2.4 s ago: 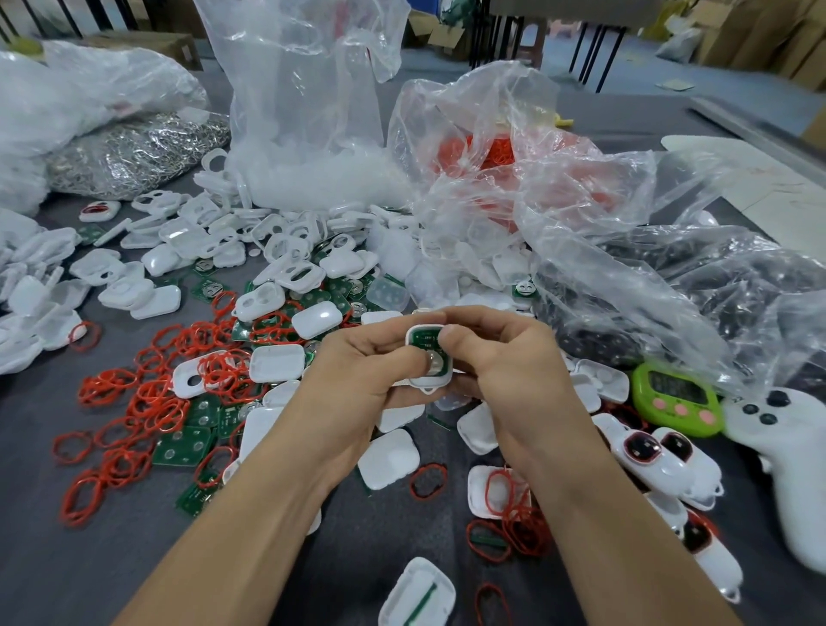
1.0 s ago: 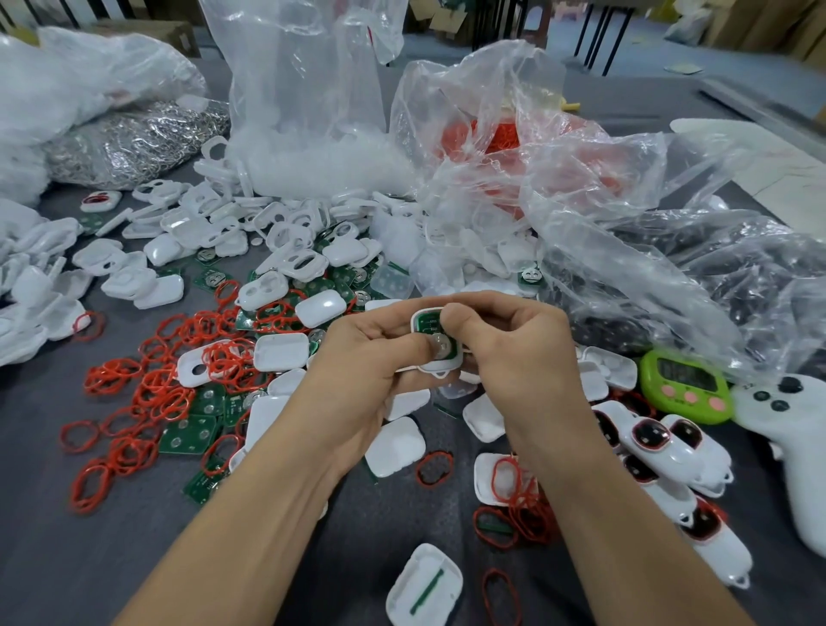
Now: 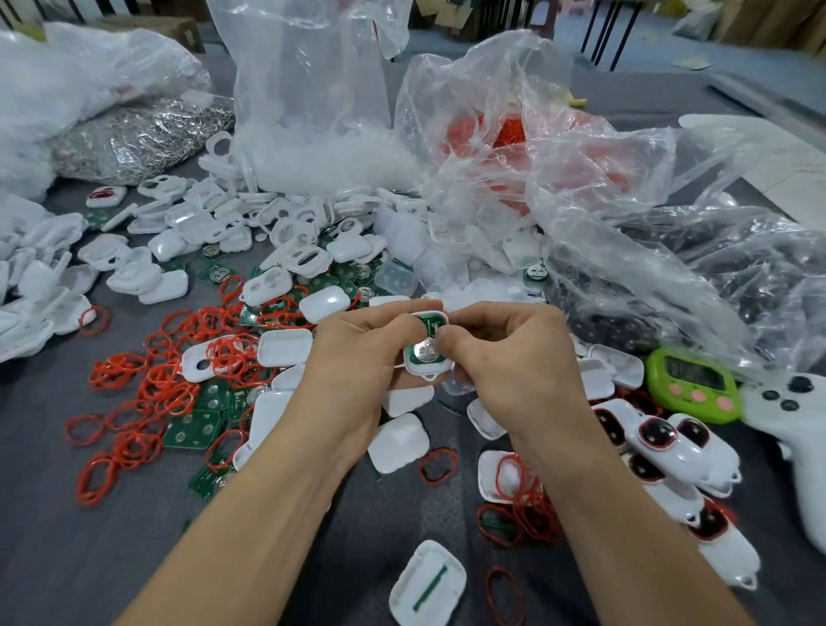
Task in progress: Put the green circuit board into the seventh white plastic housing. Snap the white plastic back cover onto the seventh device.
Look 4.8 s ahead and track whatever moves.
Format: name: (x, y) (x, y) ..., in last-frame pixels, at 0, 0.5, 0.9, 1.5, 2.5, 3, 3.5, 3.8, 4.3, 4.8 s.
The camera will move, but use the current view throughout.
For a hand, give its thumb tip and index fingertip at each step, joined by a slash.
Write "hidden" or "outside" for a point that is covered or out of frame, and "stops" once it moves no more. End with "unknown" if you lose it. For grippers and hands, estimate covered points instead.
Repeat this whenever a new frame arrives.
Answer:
white device housing with dark face: (427, 346) (430, 337) (431, 337) (412, 332) (420, 336) (424, 342) (431, 349) (435, 351) (432, 348) (429, 343)
green circuit board: (427, 341) (430, 326) (431, 329) (414, 327) (420, 330) (425, 337) (421, 343) (423, 346) hidden hidden
white plastic back cover: hidden hidden hidden hidden (456, 334) (474, 325) (443, 338) (441, 346) (434, 343) (429, 339)
left hand: (423, 336)/(443, 318) (433, 350)/(447, 305) (433, 332)/(453, 301) (411, 328)/(430, 302) (422, 337)/(442, 310) (424, 341)/(447, 315) (404, 298)/(446, 322) (390, 287)/(449, 328) (413, 338)/(449, 327) (431, 343)/(455, 315)
right hand: (436, 330)/(433, 326) (441, 321)/(439, 315) (445, 322)/(440, 322) (532, 364)/(505, 349) (476, 334)/(461, 324) (485, 308)/(459, 300) (443, 313)/(418, 308) (436, 315)/(406, 321) (426, 309)/(402, 307) (470, 293)/(462, 302)

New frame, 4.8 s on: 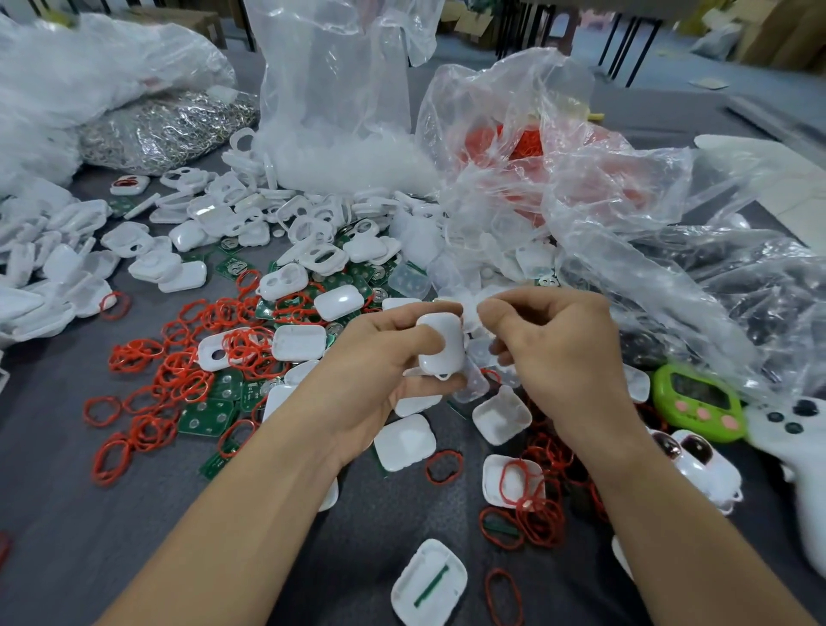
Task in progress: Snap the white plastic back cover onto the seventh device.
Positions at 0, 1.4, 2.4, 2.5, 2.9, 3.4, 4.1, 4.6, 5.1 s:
white device housing with dark face: (440, 347) (459, 336) (469, 329) (468, 330) (468, 319) (462, 328) (467, 315) (474, 328) (469, 346)
white plastic back cover: (440, 343) (459, 329) (471, 325) (470, 327) (469, 317) (463, 325) (468, 312) hidden hidden
left hand: (441, 348)/(467, 322) (462, 327)/(453, 308) (468, 329)/(469, 294) (463, 334)/(462, 295) (464, 327)/(461, 303) (462, 333)/(431, 386) (468, 325)/(472, 365) (469, 340)/(463, 317) (463, 326)/(478, 304)
right hand: (483, 300)/(476, 309) (468, 324)/(451, 330) (469, 350)/(462, 330) (468, 352)/(462, 330) (467, 340)/(463, 318) (469, 341)/(454, 337) (479, 335)/(479, 369) (477, 326)/(455, 325) (471, 336)/(443, 331)

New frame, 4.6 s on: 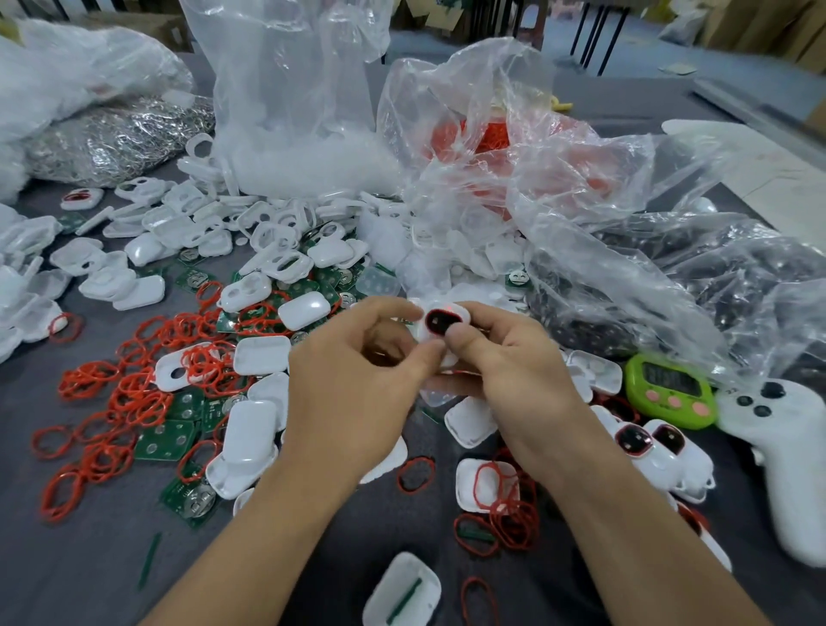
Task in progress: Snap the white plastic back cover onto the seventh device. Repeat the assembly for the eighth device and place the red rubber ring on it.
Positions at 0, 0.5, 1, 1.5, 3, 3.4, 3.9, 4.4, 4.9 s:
white device housing with dark face: (441, 330) (435, 350) (432, 354) (433, 347) (424, 351) (429, 352) (426, 349) (476, 362) (588, 430)
left hand: (436, 344)/(428, 320) (427, 331)/(442, 306) (431, 332)/(448, 321) (434, 338)/(453, 320) (426, 333)/(431, 320) (429, 337)/(438, 320) (431, 332)/(437, 314) (468, 357)/(476, 332) (507, 394)/(517, 368)
right hand: (445, 328)/(421, 329) (438, 339)/(409, 336) (433, 355)/(406, 341) (430, 361)/(407, 338) (426, 375)/(400, 348) (432, 383)/(408, 349) (437, 374)/(404, 344) (480, 370)/(480, 364) (591, 434)/(607, 428)

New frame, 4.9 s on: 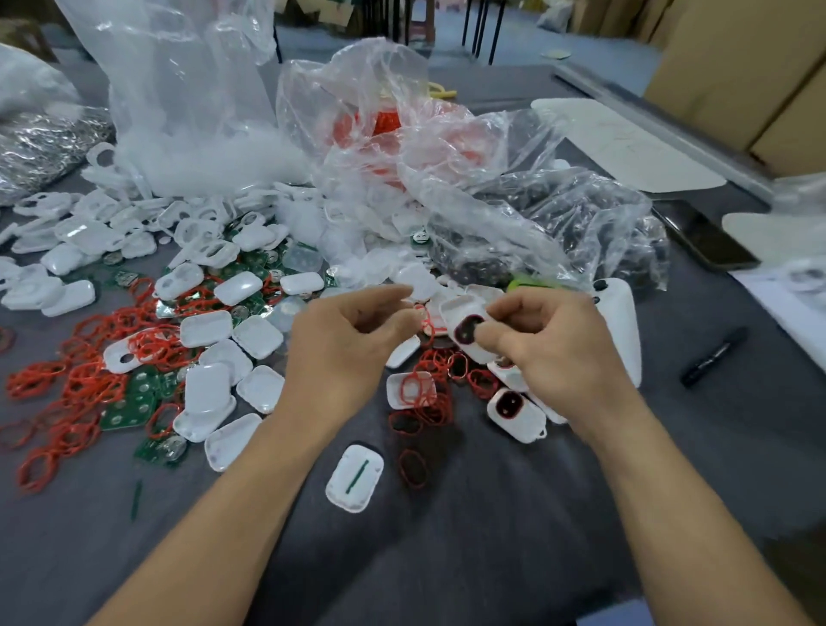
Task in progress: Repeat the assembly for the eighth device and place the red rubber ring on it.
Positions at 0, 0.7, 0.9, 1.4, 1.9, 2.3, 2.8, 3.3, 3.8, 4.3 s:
white device housing with dark face: (472, 329) (460, 390) stops
glossy white plastic cover: (403, 351) (382, 337) (366, 325) (339, 289) (311, 337) stops
white housing with cutouts: hidden hidden hidden hidden hidden hidden (220, 238) (234, 271) (219, 284) (300, 284)
red rubber ring: hidden hidden hidden hidden hidden hidden hidden hidden (270, 281) (332, 282)
left hand: (410, 313)/(413, 291) (390, 347)/(381, 280) (368, 333)/(367, 277) (347, 295)/(363, 274) (301, 305)/(315, 293) (243, 289)/(259, 252) (208, 274)/(196, 242) (236, 273)/(236, 255) (217, 289)/(222, 257) (310, 275)/(314, 260)
right hand: (471, 328)/(477, 319) (437, 308)/(415, 297) (416, 301)/(398, 296) (355, 292)/(345, 283) (384, 276)/(362, 263) (331, 254)/(317, 255) (228, 221)/(234, 241) (342, 266)/(324, 277) (298, 287)/(284, 284) (346, 272)/(343, 281)

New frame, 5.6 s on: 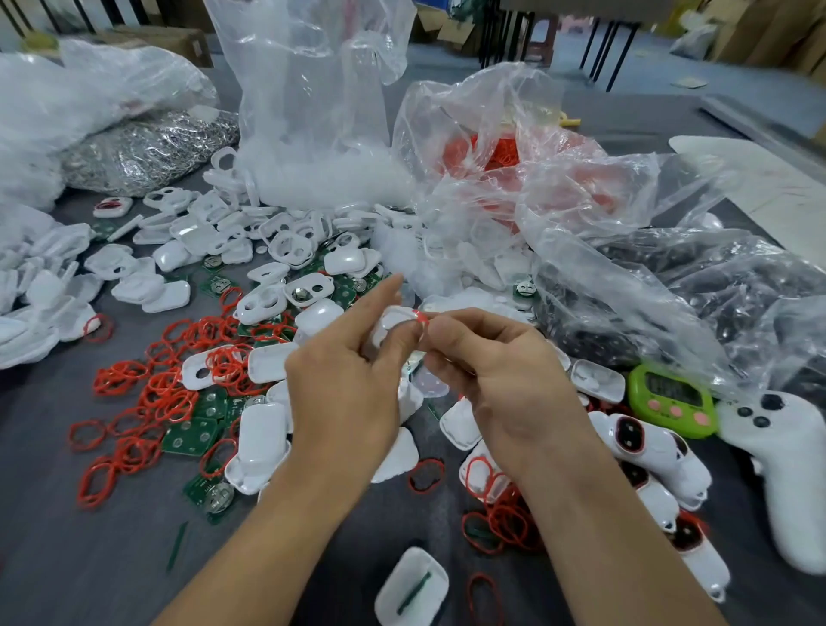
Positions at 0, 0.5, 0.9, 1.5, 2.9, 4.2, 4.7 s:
white housing with cutouts: (396, 330) (428, 346) (404, 339) (421, 328) (427, 357) (417, 367) (423, 371)
red rubber ring: (421, 319) (430, 316) (433, 315) (436, 312) (432, 338) (410, 342) (415, 341)
left hand: (410, 319)/(402, 271) (447, 352)/(447, 304) (404, 323)/(407, 310) (414, 327)/(436, 297) (417, 340)/(445, 322) (408, 344)/(427, 334) (411, 352)/(434, 338)
right hand: (418, 327)/(422, 331) (431, 317)/(426, 305) (456, 304)/(438, 308) (446, 303)/(445, 304) (432, 347)/(431, 320) (419, 346)/(408, 310) (420, 349)/(411, 319)

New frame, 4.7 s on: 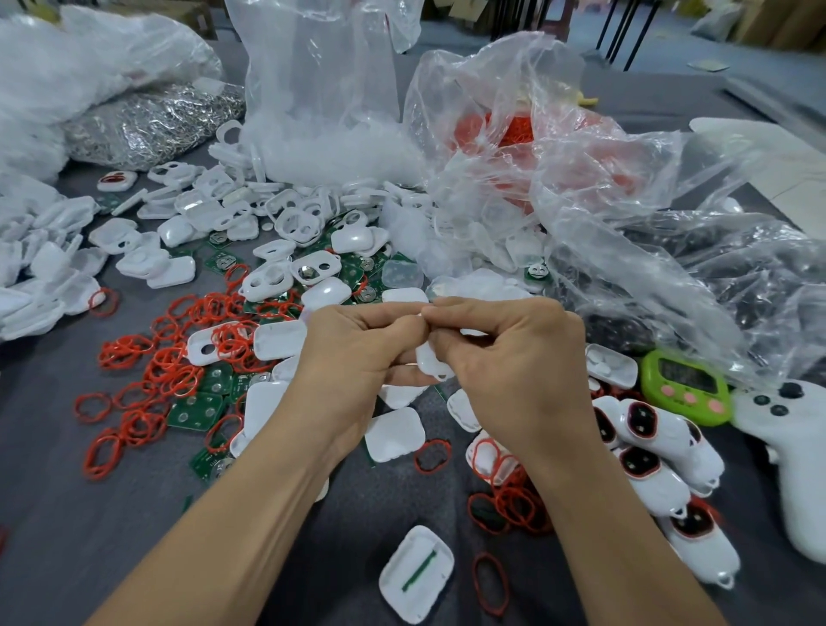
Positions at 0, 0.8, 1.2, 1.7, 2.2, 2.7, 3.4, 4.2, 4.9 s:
white housing with cutouts: (432, 351) (428, 331) (436, 332) (438, 312) (445, 328) (437, 306) (428, 315) (399, 316) (418, 317)
red rubber ring: (425, 320) (431, 318) (438, 313) (444, 312) (451, 311) (443, 291) (428, 299) (401, 300) (421, 304)
left hand: (420, 331)/(444, 317) (430, 324)/(442, 297) (417, 320)/(439, 298) (428, 316)/(437, 273) (428, 327)/(443, 292) (433, 306)/(427, 277) (425, 306)/(437, 288) (417, 304)/(429, 299) (424, 327)/(432, 298)
right hand: (431, 328)/(422, 296) (444, 328)/(435, 312) (451, 326)/(446, 311) (443, 313)/(433, 293) (445, 320)/(440, 306) (443, 305)/(434, 288) (442, 306)/(434, 316) (542, 301)/(522, 292) (666, 247)/(640, 247)

